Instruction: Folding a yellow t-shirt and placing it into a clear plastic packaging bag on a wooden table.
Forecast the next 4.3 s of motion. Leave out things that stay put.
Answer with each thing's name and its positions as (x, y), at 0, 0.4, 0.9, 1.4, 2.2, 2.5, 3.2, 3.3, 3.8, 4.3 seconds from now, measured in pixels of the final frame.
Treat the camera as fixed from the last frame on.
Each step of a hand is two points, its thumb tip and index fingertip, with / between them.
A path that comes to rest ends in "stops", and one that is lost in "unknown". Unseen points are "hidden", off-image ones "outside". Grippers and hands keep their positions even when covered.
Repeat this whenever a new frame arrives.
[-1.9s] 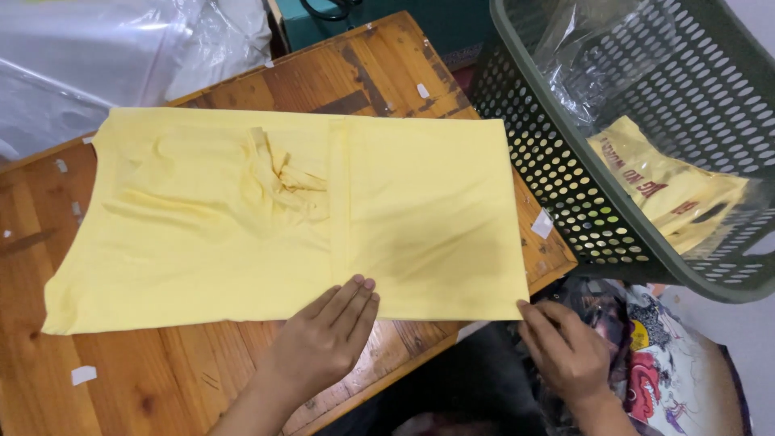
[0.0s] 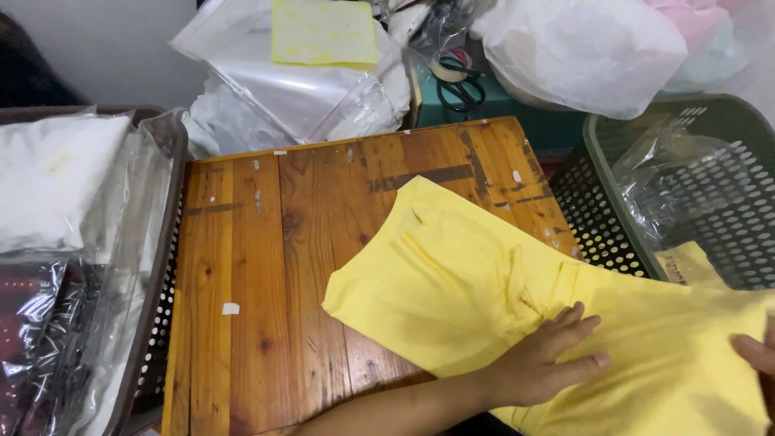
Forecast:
yellow t-shirt: (533, 309) (436, 288) (440, 270) (439, 275) (444, 276) (438, 276) (445, 272) (445, 272) (386, 303) (400, 287)
left hand: (597, 353)/(592, 314) (394, 205)/(430, 214) (386, 214)/(389, 198) (444, 241)/(442, 203) (456, 242)/(452, 204) (418, 314)/(405, 262) (334, 291)/(325, 287) (311, 285)/(310, 273) (335, 274)/(312, 232) (257, 247)/(256, 242)

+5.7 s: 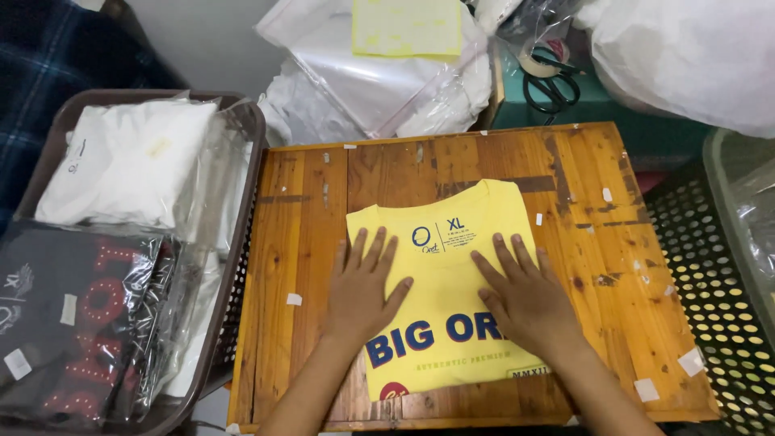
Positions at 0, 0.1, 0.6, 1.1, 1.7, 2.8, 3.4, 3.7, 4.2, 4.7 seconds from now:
yellow t-shirt: (446, 291) (445, 289) (452, 285) (453, 293) (455, 291) (451, 298) (449, 303) (452, 302) (480, 311) (574, 314)
clear plastic packaging bag: (218, 176) (218, 176) (218, 176) (218, 176) (218, 176) (200, 165) (330, 229) (330, 227) (343, 224) (340, 249)
left hand: (412, 279)/(393, 239) (396, 258)/(359, 222) (389, 249)/(380, 215) (374, 244)/(368, 217) (338, 237)/(317, 208) (159, 250)/(163, 231) (312, 287)/(321, 270) (365, 290)/(358, 258) (379, 300)/(384, 264) (368, 337)/(369, 304)
right hand: (479, 289)/(481, 252) (475, 274)/(494, 240) (492, 209)/(499, 183) (500, 211)/(491, 187) (494, 219)/(495, 188) (487, 224)/(497, 188) (489, 228)/(524, 207) (490, 249)/(515, 252) (555, 291)/(564, 295) (608, 249)/(608, 234)

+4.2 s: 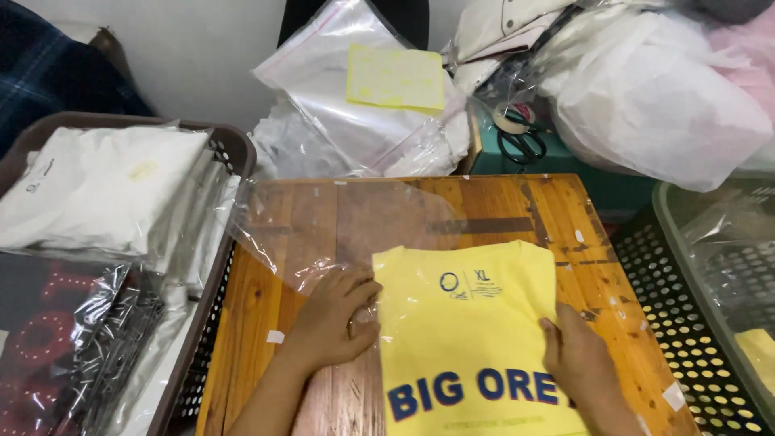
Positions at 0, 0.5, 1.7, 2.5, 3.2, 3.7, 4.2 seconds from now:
yellow t-shirt: (472, 345) (562, 348) (533, 344) (371, 330) (460, 356) (504, 385) (630, 261)
clear plastic packaging bag: (339, 248) (337, 271) (315, 267) stops
left hand: (375, 327)/(380, 291) (362, 369)/(363, 333) (421, 376)/(395, 368) (265, 327)/(231, 306) (352, 351)/(361, 326) (434, 368)/(430, 335) (538, 225)/(556, 182)
right hand: (545, 322)/(554, 327) (589, 281)/(587, 268) (611, 314)/(597, 301) (439, 295)/(447, 279) (531, 328)/(517, 335) (567, 339)/(540, 340) (724, 316)/(688, 310)

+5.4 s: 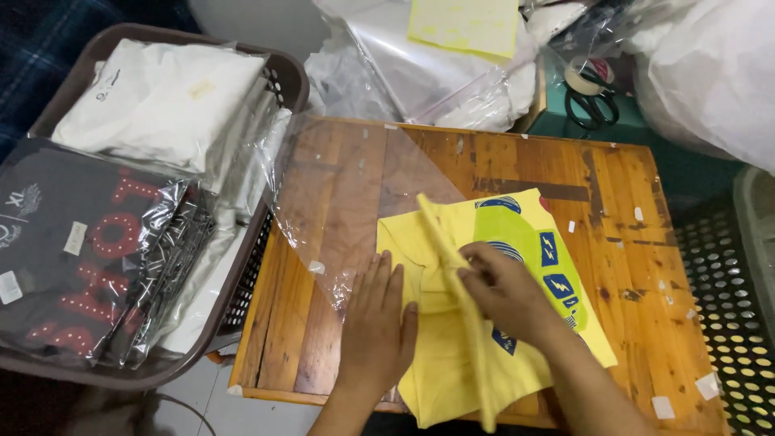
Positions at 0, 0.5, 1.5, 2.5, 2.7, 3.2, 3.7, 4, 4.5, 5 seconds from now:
yellow t-shirt: (484, 303) (593, 290) (456, 313) (493, 313) (504, 311) (493, 317) (468, 311) (468, 313) (483, 317) (468, 315)
left hand: (412, 304)/(400, 267) (490, 338)/(472, 274) (335, 341)/(345, 279) (305, 348)/(320, 284) (314, 337)/(323, 281) (338, 271)/(332, 232) (334, 271)/(332, 242) (325, 271)/(318, 255) (294, 273)/(295, 261) (288, 274)/(284, 265)
right hand: (460, 271)/(457, 264) outside (468, 299)/(487, 259) outside outside (647, 303)/(637, 282) (647, 241)/(656, 242) (659, 305)/(649, 285) (682, 322)/(684, 306) (723, 335)/(723, 314)

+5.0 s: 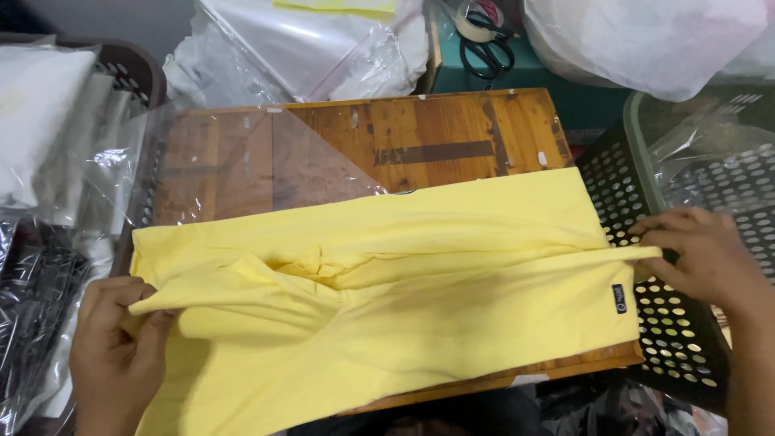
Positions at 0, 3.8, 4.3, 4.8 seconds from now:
yellow t-shirt: (387, 300) (373, 308) (375, 310) (366, 325)
left hand: (166, 305)/(156, 296) outside outside/(128, 414) outside

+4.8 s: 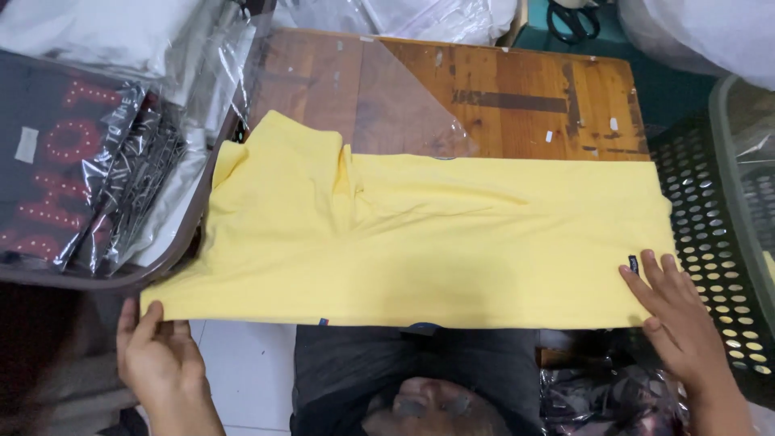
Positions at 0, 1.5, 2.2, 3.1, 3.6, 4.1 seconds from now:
yellow t-shirt: (436, 236) (445, 168) (465, 169) (459, 169) (454, 184) (460, 196)
left hand: (160, 307)/(129, 298) (411, 254)/(412, 197) (278, 259)/(256, 225) (276, 263)/(251, 223) (322, 139)/(308, 119) (347, 100)/(332, 94)
right hand: (646, 319)/(627, 270) (683, 214)/(677, 198) (602, 210)/(618, 175) unknown

